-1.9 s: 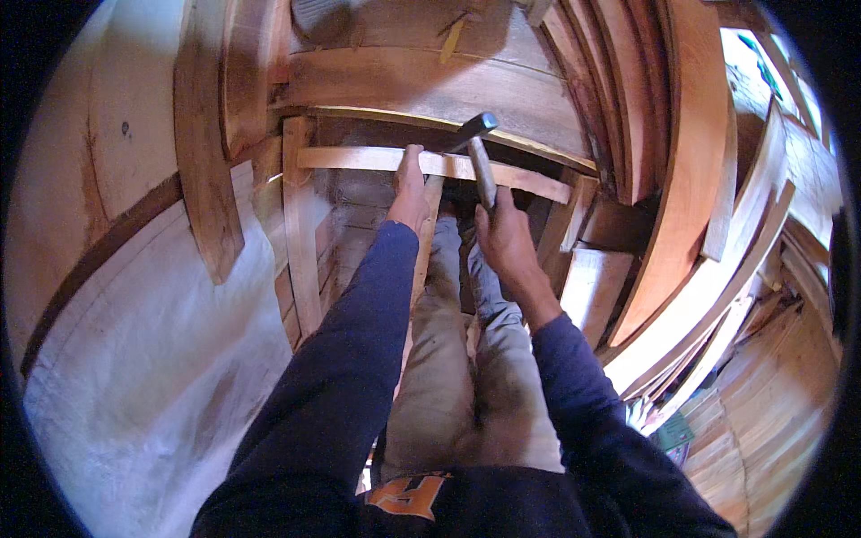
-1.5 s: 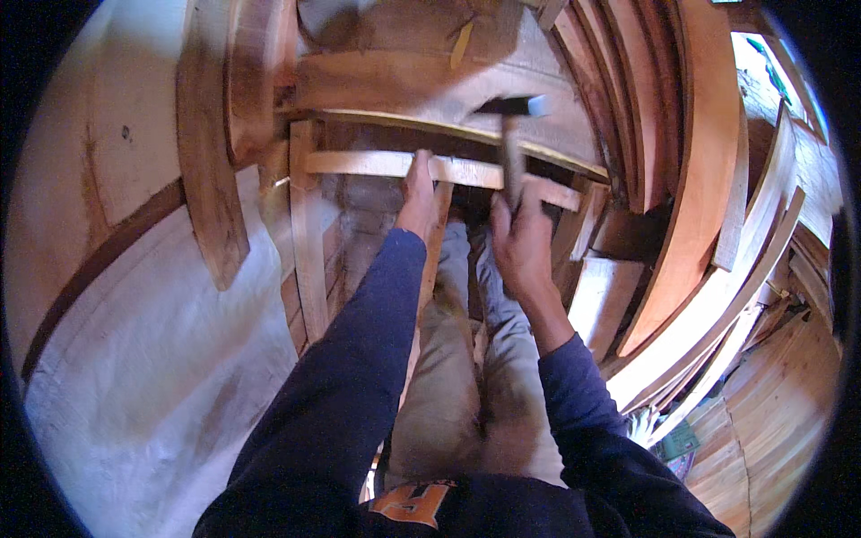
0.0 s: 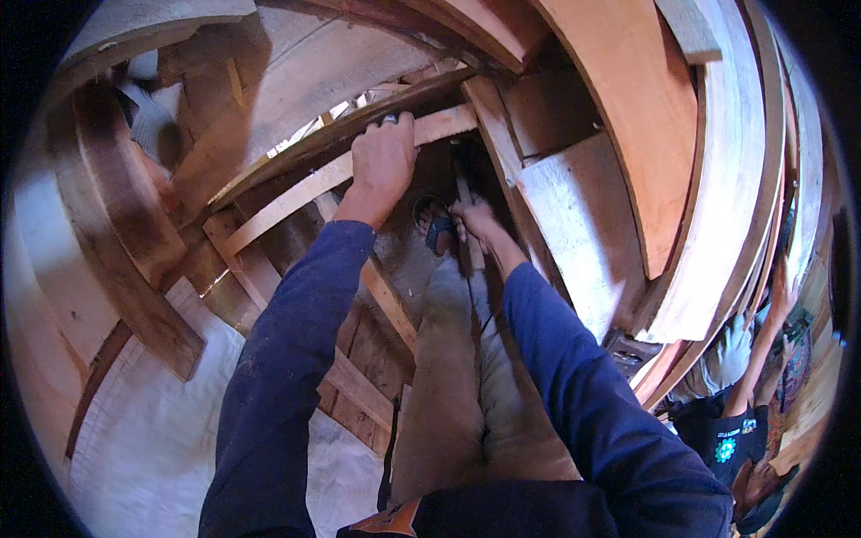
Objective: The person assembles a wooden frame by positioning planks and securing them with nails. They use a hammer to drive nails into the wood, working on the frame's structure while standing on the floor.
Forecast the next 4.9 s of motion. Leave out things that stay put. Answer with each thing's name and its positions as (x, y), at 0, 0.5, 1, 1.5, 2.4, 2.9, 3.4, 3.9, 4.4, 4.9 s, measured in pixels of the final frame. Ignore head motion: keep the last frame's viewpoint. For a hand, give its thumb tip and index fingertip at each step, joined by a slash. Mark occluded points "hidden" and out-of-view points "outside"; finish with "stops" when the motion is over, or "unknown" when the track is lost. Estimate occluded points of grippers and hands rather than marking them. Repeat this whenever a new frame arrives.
hammer with wooden handle: (465, 199) (461, 177) (458, 190) (463, 183) (542, 367) (586, 455) (542, 465) (503, 471) (468, 474) (469, 461)
short pale wooden plank: (347, 165) (341, 158) (345, 157) (345, 168) (334, 199) (334, 199) hidden hidden hidden hidden
left hand: (412, 149)/(399, 129) (401, 139)/(388, 123) (400, 138)/(388, 123) (403, 154)/(395, 133) (428, 244)/(411, 232) unknown
right hand: (451, 208)/(456, 199) (447, 192)/(452, 177) (445, 198)/(454, 176) (452, 209)/(461, 189) (534, 402)/(528, 390) (575, 469)/(567, 460) (592, 471)/(591, 452) (516, 492)/(500, 479) (471, 481)/(449, 469) (476, 466)/(455, 455)

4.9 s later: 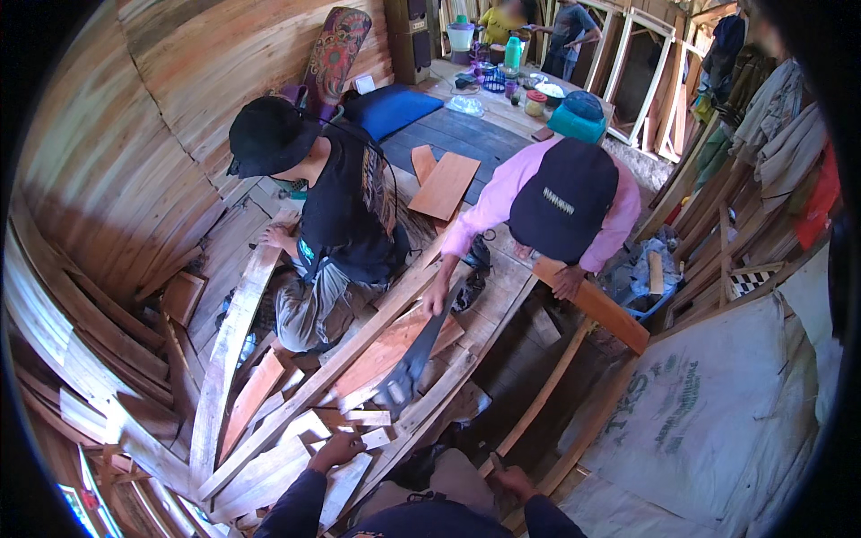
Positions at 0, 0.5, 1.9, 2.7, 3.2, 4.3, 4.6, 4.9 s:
hammer with wooden handle: (500, 469) (505, 466) (520, 452) hidden hidden (498, 461) (501, 433) (484, 444)
small bunch of nails: hidden hidden hidden hidden hidden (468, 267) (467, 376) (451, 448)
left hand: (366, 446)/(361, 444) (382, 421)/(376, 424) (471, 266)/(472, 262) (475, 266)/(472, 267) (465, 256)/(462, 257) (467, 261)/(466, 269) (465, 366)/(462, 368) (458, 447)/(453, 443)
right hand: (493, 472)/(501, 479) (500, 476)/(505, 484) (519, 460)/(521, 464) (521, 405)/(523, 411) (519, 404)/(521, 410) (492, 471)/(493, 477) (487, 444)/(492, 447) (462, 460)/(470, 458)

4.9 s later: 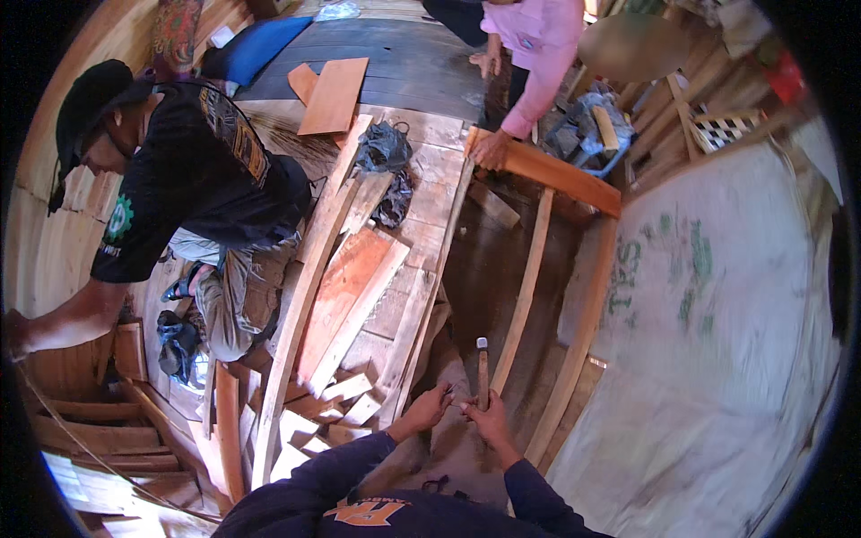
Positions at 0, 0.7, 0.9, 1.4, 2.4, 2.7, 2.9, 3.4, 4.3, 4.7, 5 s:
hammer with wooden handle: (483, 377) (482, 464) (495, 481) (466, 505) (501, 528) (494, 525) (491, 525) stops
small bunch of nails: (447, 394) (444, 449) (440, 459) (449, 497) hidden hidden hidden hidden hidden hidden hidden
single metal nail: hidden hidden (463, 483) (452, 507) (481, 520) (481, 522) (479, 522) (485, 526) (489, 529) hidden hidden
left hand: (454, 391)/(447, 387) (445, 453)/(442, 452) (443, 462)/(444, 463) (455, 504)/(453, 503) (480, 520)/(481, 519) (483, 524)/(481, 523) (484, 524)/(484, 522) (487, 526)/(490, 526) (489, 531)/(491, 528) (491, 532)/(492, 530) (481, 529)/(480, 528)
right hand: (465, 404)/(474, 398) (464, 485)/(472, 480) (472, 492)/(475, 491) (451, 510)/(454, 508) outside/(500, 536) outside/(499, 532) stops

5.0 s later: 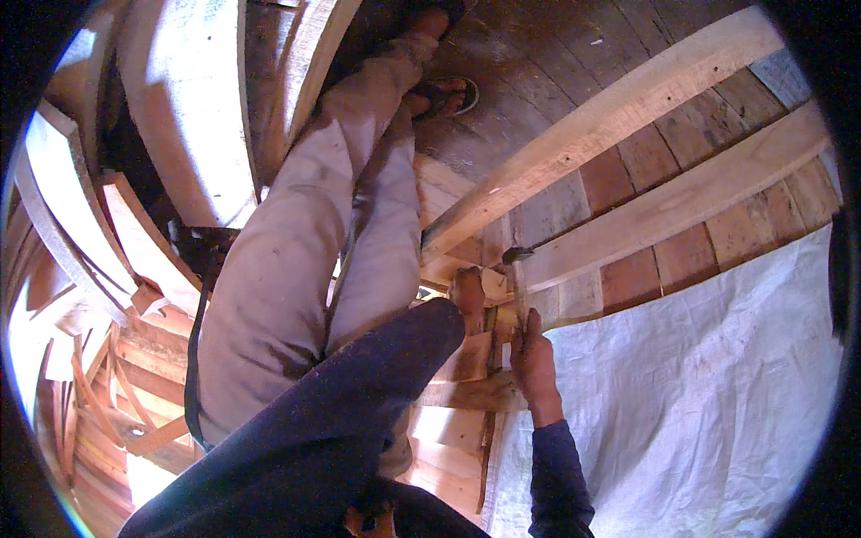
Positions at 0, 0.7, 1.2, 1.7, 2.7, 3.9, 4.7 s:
hammer with wooden handle: (521, 293) (527, 296) (523, 308) (548, 314) (507, 310) (548, 350) (536, 341)
left hand: (486, 280)/(484, 276) (478, 281)/(473, 276) (486, 276)/(482, 280) (468, 266)/(470, 271) (469, 266)/(469, 269) (478, 269)/(477, 264) (425, 79)/(435, 85)
right hand: (520, 332)/(532, 312) (519, 331)/(536, 313) (511, 339)/(527, 322) (518, 334)/(533, 328) (504, 342)/(516, 337) (511, 343)/(522, 337) (504, 337)/(514, 331)

